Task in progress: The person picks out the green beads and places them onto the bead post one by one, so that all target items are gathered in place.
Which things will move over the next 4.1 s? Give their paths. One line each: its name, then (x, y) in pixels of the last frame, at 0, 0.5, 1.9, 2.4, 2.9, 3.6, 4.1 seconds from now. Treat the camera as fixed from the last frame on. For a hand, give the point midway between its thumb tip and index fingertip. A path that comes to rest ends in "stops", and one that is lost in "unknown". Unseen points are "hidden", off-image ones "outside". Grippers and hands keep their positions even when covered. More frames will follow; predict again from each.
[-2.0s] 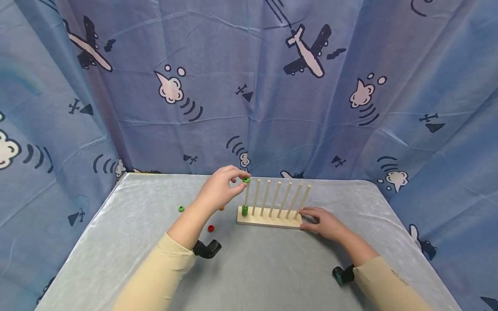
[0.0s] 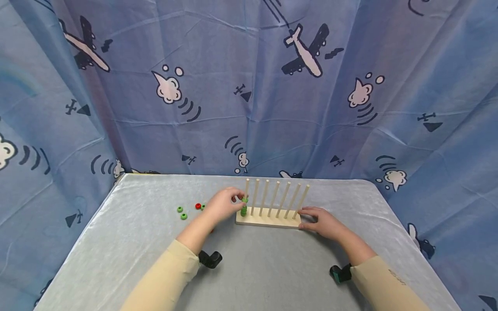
green bead: hidden (197, 219) (197, 219) (198, 219) (199, 216) (213, 201) (226, 189)
left hand: (254, 201) (255, 203) (206, 216) (209, 220) (211, 217) (225, 201) (238, 190)

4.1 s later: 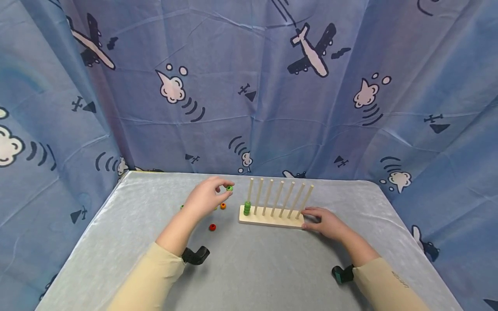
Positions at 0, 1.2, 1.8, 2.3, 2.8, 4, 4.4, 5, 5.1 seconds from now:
green bead: (230, 188) (251, 178) (252, 180) (251, 183) (249, 192) (248, 201) stops
left hand: (242, 189) (264, 179) (263, 180) (262, 185) (259, 193) (244, 199) (221, 198) (196, 208) (196, 210)

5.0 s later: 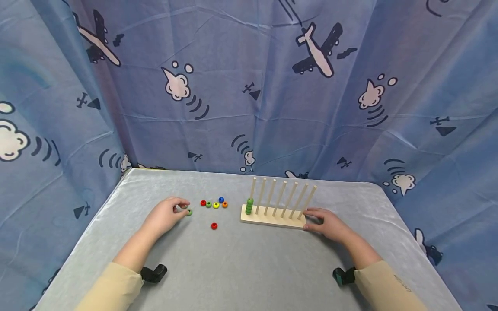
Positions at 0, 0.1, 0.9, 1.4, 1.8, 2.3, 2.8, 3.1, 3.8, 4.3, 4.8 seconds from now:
green bead: (189, 213) (189, 213) (189, 211) (189, 208) (196, 203) (212, 197) (233, 188) (246, 181) (255, 177) stops
left hand: (198, 207) (198, 208) (199, 213) (200, 209) (206, 204) (222, 198) (243, 189) (256, 183) (265, 179) stops

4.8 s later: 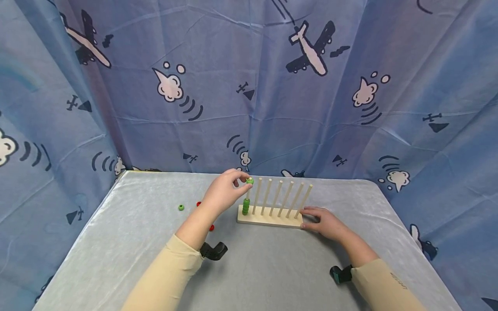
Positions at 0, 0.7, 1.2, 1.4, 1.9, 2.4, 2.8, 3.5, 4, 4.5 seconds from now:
green bead: (250, 181) (248, 188) (247, 197) stops
left hand: (260, 183) (258, 189) (256, 196) (256, 198) (248, 198) (217, 198) (188, 202) (193, 208) stops

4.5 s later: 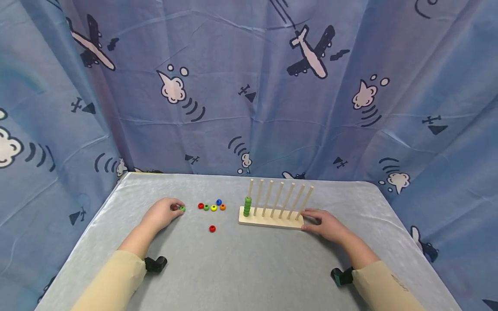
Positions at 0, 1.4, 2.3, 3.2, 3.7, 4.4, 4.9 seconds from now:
green bead: (182, 208) (205, 195) (237, 180) (251, 179) (251, 181) (250, 185) (250, 189)
left hand: (193, 209) (216, 196) (247, 183) (261, 179) (262, 182) (261, 186) (260, 190)

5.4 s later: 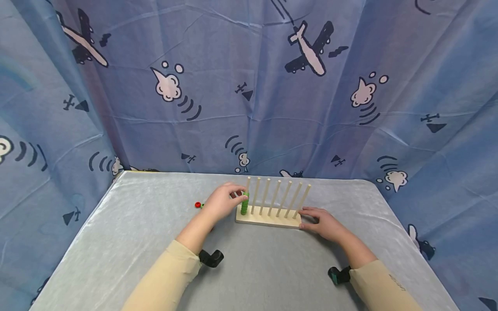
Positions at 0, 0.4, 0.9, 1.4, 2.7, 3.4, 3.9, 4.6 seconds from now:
green bead: (202, 206) (202, 206) (202, 206) (202, 206) (203, 205) (203, 199) (219, 190) (242, 177)
left hand: (256, 194) (253, 194) (236, 196) (219, 198) (213, 206) (214, 201) (229, 191) (251, 177)

